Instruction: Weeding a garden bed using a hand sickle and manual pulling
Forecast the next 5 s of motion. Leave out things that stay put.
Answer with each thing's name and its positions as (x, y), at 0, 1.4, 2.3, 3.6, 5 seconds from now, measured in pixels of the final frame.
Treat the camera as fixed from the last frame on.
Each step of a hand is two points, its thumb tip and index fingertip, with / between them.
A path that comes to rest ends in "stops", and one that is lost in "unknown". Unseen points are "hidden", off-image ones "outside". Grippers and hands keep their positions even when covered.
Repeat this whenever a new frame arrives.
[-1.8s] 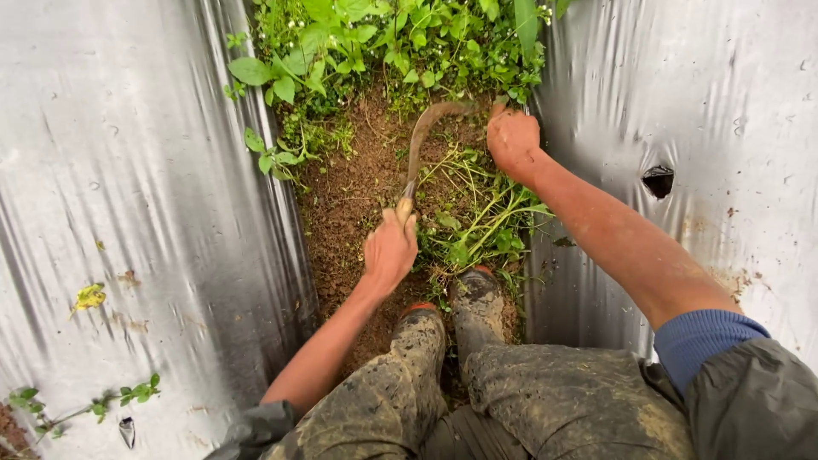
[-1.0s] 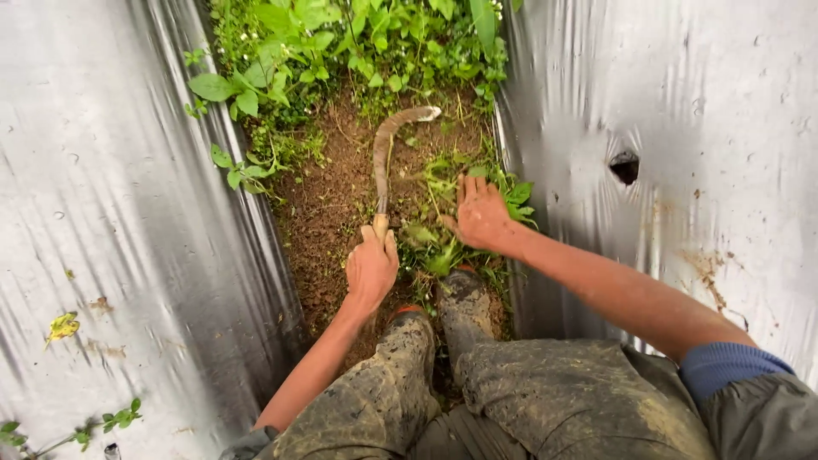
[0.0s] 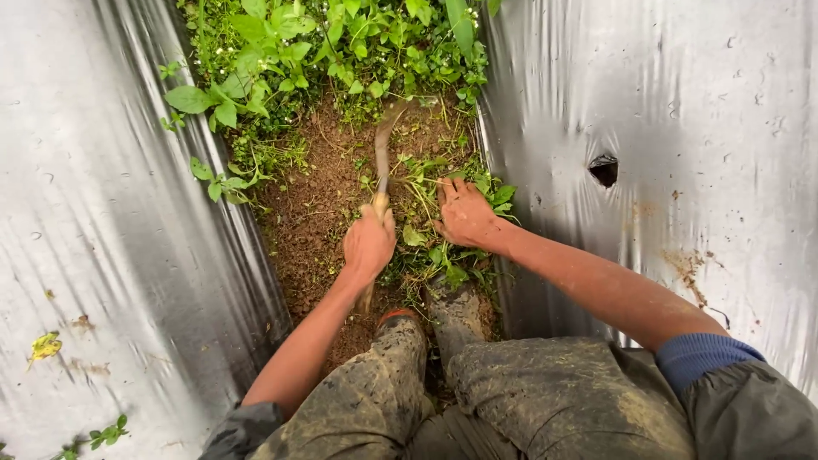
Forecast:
hand sickle with wooden handle: (382, 188) (365, 242) (374, 173) (325, 243) (331, 241)
left hand: (387, 214)/(382, 225) (369, 272)/(373, 290) (381, 207)/(367, 213) (338, 271)/(336, 282) (347, 270)/(336, 273)
right hand: (433, 227)/(443, 188) (442, 212)/(459, 208) (444, 108)/(453, 119) (440, 77)/(409, 35) (459, 143)/(466, 155)

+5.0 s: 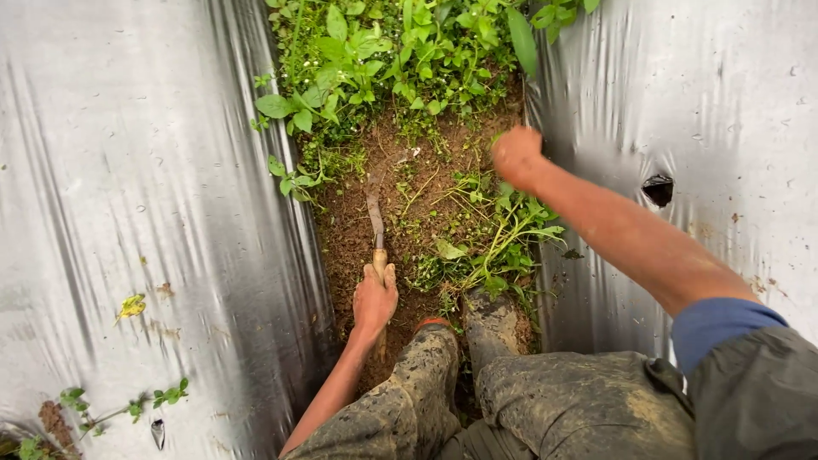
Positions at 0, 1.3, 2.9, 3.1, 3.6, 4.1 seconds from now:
weed clump with soil-covered roots: (498, 54) (519, 58) (512, 50) (502, 107) (467, 220) (467, 220)
right hand: (507, 159)/(514, 171) (527, 86)/(537, 65) (522, 49)/(516, 51) (504, 136)/(533, 150) (497, 169)/(516, 179) (520, 172)/(527, 183)

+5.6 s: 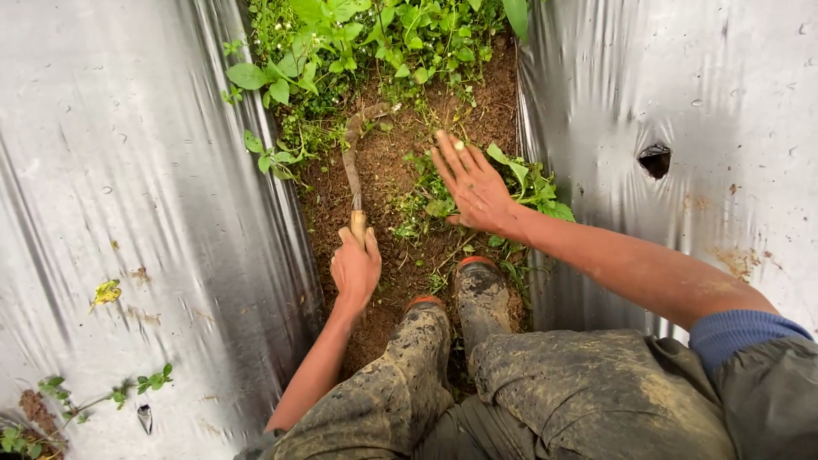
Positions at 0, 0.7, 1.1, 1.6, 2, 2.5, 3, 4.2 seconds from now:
hand sickle with wooden handle: (357, 203) (394, 224) (404, 230) (398, 253) (380, 247) (414, 253) (381, 255) (4, 148)
pile of loose leafy weeds: (492, 198) (484, 214) (509, 211) (512, 218) (516, 202) stops
left hand: (370, 232)/(360, 243) (396, 257)/(387, 264) (408, 264)/(396, 270) (399, 290)/(382, 292) (389, 282)/(379, 287) (412, 293)/(399, 285) (390, 296)/(375, 283) (86, 186)/(80, 202)
right hand: (428, 225)/(432, 152) (456, 208)/(483, 193) (481, 196)/(518, 162) (484, 207)/(502, 174) (481, 201)/(519, 181) (438, 193)/(441, 188) (462, 165)/(460, 161) (241, 92)/(211, 60)

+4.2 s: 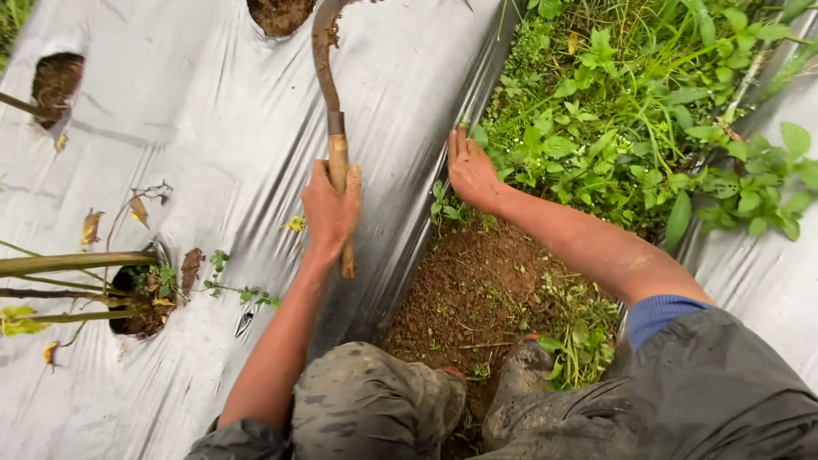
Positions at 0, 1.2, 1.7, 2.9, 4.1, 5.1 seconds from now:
hand sickle with wooden handle: (336, 124) (321, 116) stops
left hand: (355, 170)/(338, 173) (344, 156)/(337, 168) stops
right hand: (457, 163)/(454, 134) (470, 205)/(480, 201) (485, 249)/(488, 245) (491, 220)/(486, 215) (448, 211)/(470, 184) (472, 185)/(475, 180)

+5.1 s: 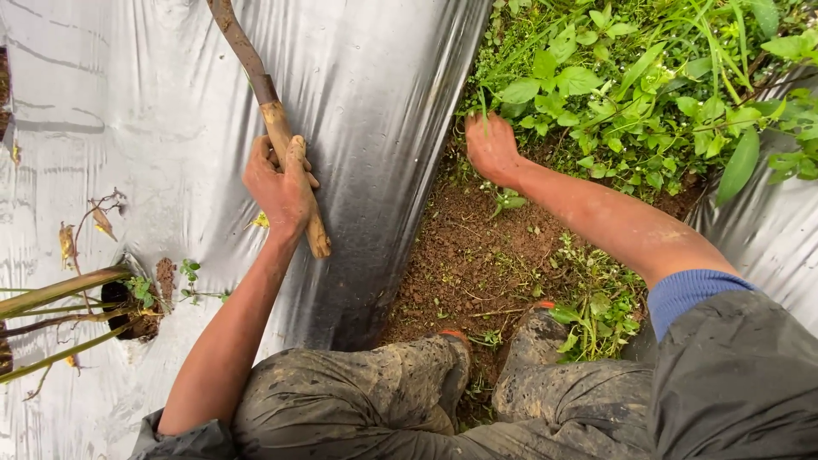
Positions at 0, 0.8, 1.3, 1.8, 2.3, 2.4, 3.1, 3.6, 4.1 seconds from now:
right hand: (474, 135)/(478, 128) (496, 179)/(492, 180) (476, 164)/(479, 117) (482, 147)/(480, 148) (477, 138)/(461, 123) (476, 129)/(471, 129) (451, 151)/(457, 148) (474, 161)/(477, 143) (485, 151)/(487, 148)

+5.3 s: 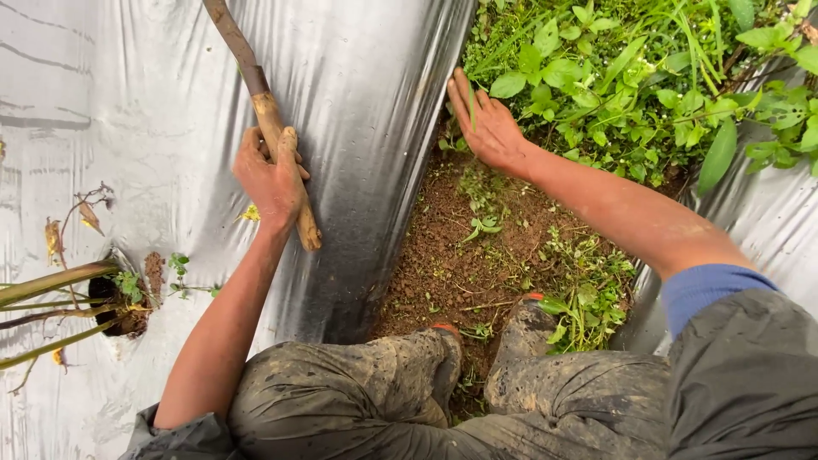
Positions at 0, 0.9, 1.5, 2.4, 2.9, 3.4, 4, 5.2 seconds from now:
hand sickle with wooden handle: (256, 82) (254, 81) (257, 78) (263, 83) (388, 108) (440, 155) (446, 173) (456, 162)
left hand: (289, 126)/(283, 152) (287, 130)/(283, 134) (290, 125)/(285, 148) (294, 130)/(287, 136) (418, 156)/(390, 149) (449, 183)/(437, 187) (460, 202)/(444, 216) (462, 191)/(456, 206)
right hand: (472, 114)/(448, 85) (472, 118)/(477, 118) (491, 111)/(470, 51) (479, 109)/(480, 100) (492, 123)/(503, 124) (515, 147)/(528, 151) (520, 145)/(533, 156) (519, 182)/(542, 189)

